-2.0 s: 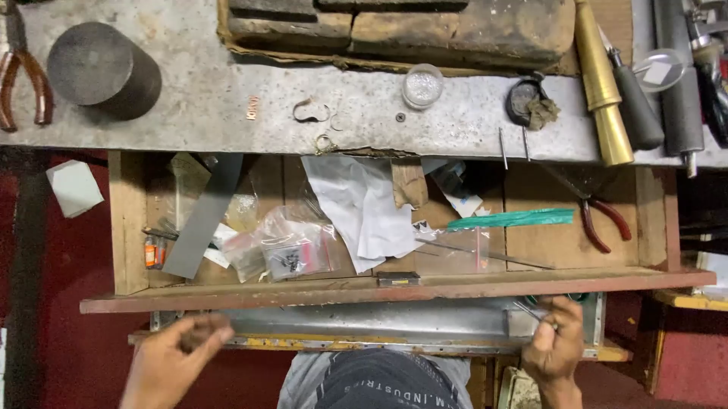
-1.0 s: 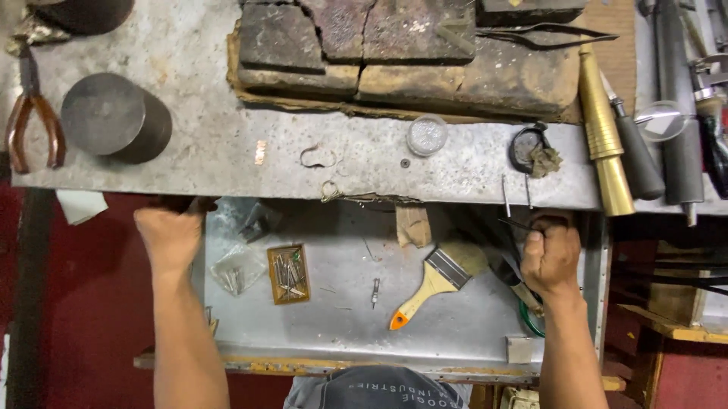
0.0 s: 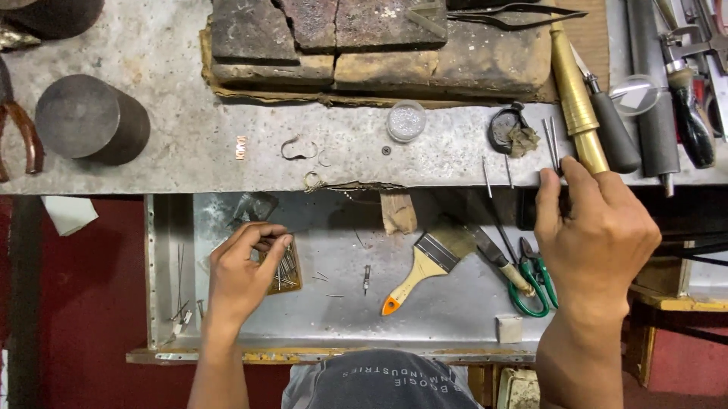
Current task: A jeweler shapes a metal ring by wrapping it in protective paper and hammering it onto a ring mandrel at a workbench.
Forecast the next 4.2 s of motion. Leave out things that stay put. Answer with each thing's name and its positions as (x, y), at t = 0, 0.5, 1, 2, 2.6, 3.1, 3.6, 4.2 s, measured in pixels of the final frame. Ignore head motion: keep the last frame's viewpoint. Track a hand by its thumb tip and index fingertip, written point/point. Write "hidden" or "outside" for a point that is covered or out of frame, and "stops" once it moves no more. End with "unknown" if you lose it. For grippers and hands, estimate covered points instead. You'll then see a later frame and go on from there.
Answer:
wooden drawer: hidden hidden hidden hidden (381, 243) (367, 250) (367, 250) (372, 226)
gold name ring: (312, 181) (312, 181) (312, 179) (294, 240) (264, 270) (259, 224) (254, 173) (254, 173)
white tissue paper: (346, 230) (346, 230) (346, 230) (346, 230) (346, 230) (349, 223) (368, 329) (267, 289)
left hand: (287, 240)/(283, 231) (282, 245)/(276, 268) (317, 196)/(296, 171) (288, 251)/(277, 234) (263, 280)/(247, 267) (247, 168)/(228, 158) (345, 383)/(353, 355) (252, 295)/(250, 292)
right hand: (551, 166)/(567, 161) (552, 214)/(573, 225) (601, 178)/(612, 174) (366, 224)/(370, 213) (357, 309)/(377, 307) (350, 283)/(351, 254) outside/(365, 404) (489, 260)/(490, 266)

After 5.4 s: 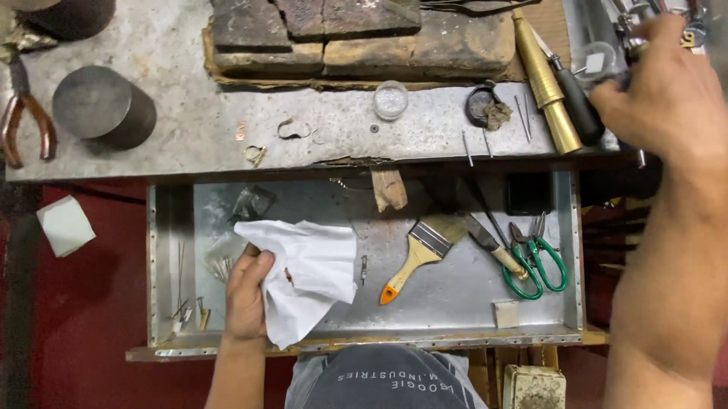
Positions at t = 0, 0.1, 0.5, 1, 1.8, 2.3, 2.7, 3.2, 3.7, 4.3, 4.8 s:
white tissue paper: (303, 275) (306, 277) (315, 280) (309, 291) (339, 294) (380, 284) (380, 248) (381, 265) (370, 260) (378, 249) (388, 276)
steel ring mandrel: (603, 40) (614, 52) (675, 224) (401, 301) (357, 294) stops
left hand: (269, 257)/(276, 231) (268, 258)/(282, 231) (287, 287)/(286, 248) (289, 285)/(290, 259) (329, 282)/(338, 266) (352, 297)/(359, 237) (307, 263)/(308, 212) (328, 255)/(313, 206) (324, 266)/(329, 245) (325, 293)/(323, 259) (336, 266)/(330, 254)
right hand: (614, 86)/(647, 38) (630, 95)/(643, 52) (683, 226)/(657, 244) (390, 303)/(395, 319) (404, 288)/(399, 267) (417, 263)/(423, 279) (445, 276)/(449, 288) (421, 253)/(425, 214) (425, 292)/(440, 222) (438, 314)/(455, 262) (446, 257)/(445, 250)

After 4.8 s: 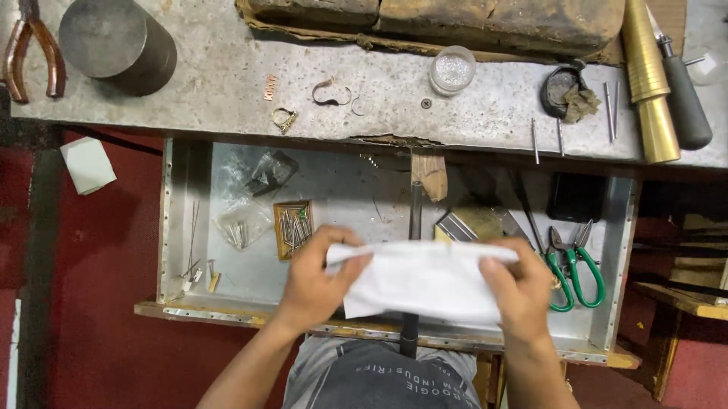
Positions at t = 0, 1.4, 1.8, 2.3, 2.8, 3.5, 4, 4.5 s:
white tissue paper: (421, 278) (475, 287) (426, 335) (485, 272) (430, 276) (420, 271) (416, 264) (412, 253)
torn piece of white tissue paper: hidden hidden hidden (266, 219) (229, 212) stops
left hand: (364, 259)/(358, 244) (419, 302)/(415, 295) (421, 352)/(395, 324) (280, 227)/(264, 191) (421, 275)/(418, 258) (411, 266)/(414, 248) (411, 290)/(404, 271) (399, 253)/(394, 239)
right hand: (485, 263)/(483, 254) (505, 269)/(524, 242) (421, 352)/(446, 333) (500, 288)/(462, 249) (410, 299)/(431, 242) (437, 273)/(455, 233) (425, 275)/(437, 268) (440, 246)/(451, 235)

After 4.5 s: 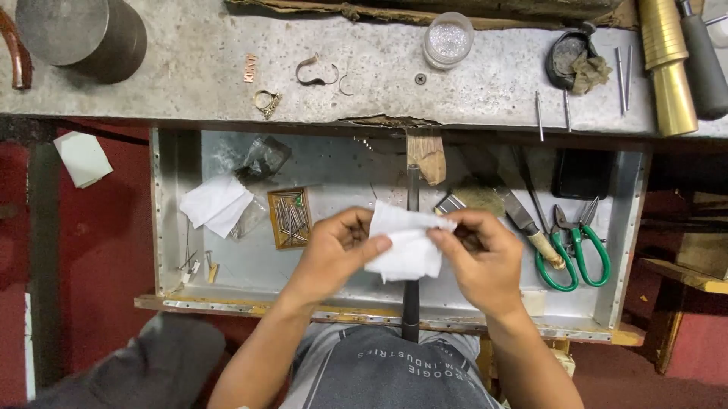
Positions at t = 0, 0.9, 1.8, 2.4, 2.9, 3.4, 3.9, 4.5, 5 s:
gold name ring: (266, 102) (266, 102) (266, 102) (266, 102) (266, 102) (266, 102) (266, 102) (274, 113) (325, 200)
white tissue paper: (406, 242) (425, 231) (406, 232) (405, 236) (415, 229) (416, 241) (414, 244) (415, 252) (406, 272)
steel ring mandrel: (412, 284) (412, 284) (412, 284) (412, 284) (412, 284) (412, 284) (404, 272) (401, 293) (382, 310)
left hand: (392, 243)/(388, 228) (415, 225)/(415, 209) (414, 235)/(403, 200) (415, 230)/(403, 226) (414, 232)/(403, 216) (429, 216)/(402, 221) (421, 219)/(409, 203) (280, 122)/(263, 104) (323, 214)/(317, 188)
right hand: (436, 234)/(446, 222) (454, 205)/(467, 199) (409, 200)/(430, 205) (418, 247)/(434, 230) (408, 250)/(427, 239) (397, 252)/(425, 242) (424, 246)/(428, 228) (419, 258)/(425, 245) (410, 278)/(415, 264)

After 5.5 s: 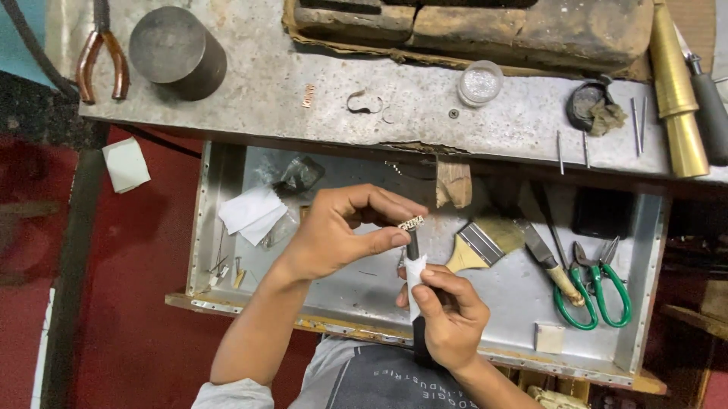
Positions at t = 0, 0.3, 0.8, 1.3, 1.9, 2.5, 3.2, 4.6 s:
wooden drawer: (419, 157) (419, 157) (419, 157) (419, 157) (419, 157) (419, 157) (419, 157) (418, 178)
gold name ring: (411, 224) (413, 235) (416, 261) (422, 261) (421, 269) (423, 269) (394, 247) (406, 206)
white tissue paper: (415, 284) (413, 283) (416, 282) (424, 279) (427, 284) (429, 287) (402, 273) (406, 240)
steel ring mandrel: (416, 293) (416, 298) (417, 293) (422, 288) (425, 283) (426, 287) (404, 277) (407, 285)
left hand: (409, 240)/(408, 222) (415, 256)/(423, 188) (418, 278)/(432, 221) (416, 256)/(427, 247) (419, 258)/(408, 256) (423, 261)/(416, 256) (381, 250)/(408, 236) (438, 239)/(419, 240)
right hand: (418, 291)/(424, 279) (418, 290)/(422, 276) (419, 289)/(426, 276) (411, 291)/(438, 262) (415, 256)/(427, 260) (417, 264)/(445, 274) (409, 330)/(406, 327) (404, 323)/(384, 329)

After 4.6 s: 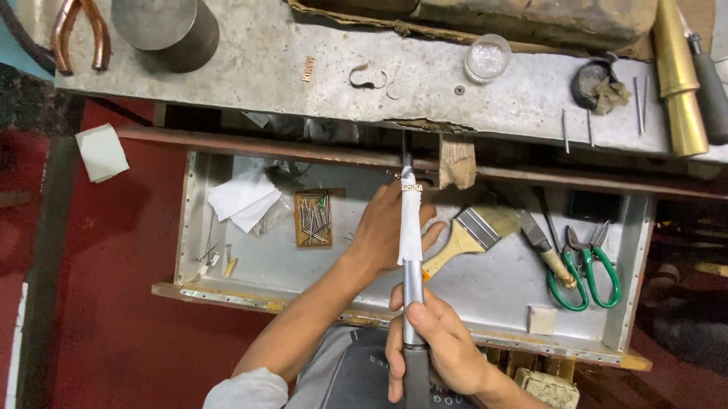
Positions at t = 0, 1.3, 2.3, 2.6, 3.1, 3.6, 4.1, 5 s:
wooden drawer: (421, 159) (400, 158) (416, 152) stops
gold name ring: (411, 187) (400, 169) (402, 174) (401, 173) (400, 172) (446, 212) (496, 207) (344, 11)
white tissue paper: (411, 222) (396, 204) (395, 208) (393, 208) (393, 206) (455, 249) (534, 228) (387, 19)
steel ring mandrel: (412, 267) (395, 250) (393, 242) (392, 241) (392, 240) (458, 270) (539, 230) (393, 20)
dark steel cylinder block: (166, 28) (166, 28) (166, 28) (166, 28) (166, 28) (166, 28) (178, 13) outside
left hand: (440, 222)/(420, 224) (405, 191)/(424, 181) (394, 166)/(422, 184) (396, 168)/(418, 187) (390, 166)/(417, 182) (249, 151)/(248, 133) (227, 48)/outside (290, 38)/outside
right hand: (410, 305)/(389, 312) (389, 293)/(376, 292) (382, 311)/(373, 308) (386, 310)/(372, 306) (388, 305)/(366, 296) (467, 344)/(443, 321) (579, 290)/(603, 239) (462, 42)/outside

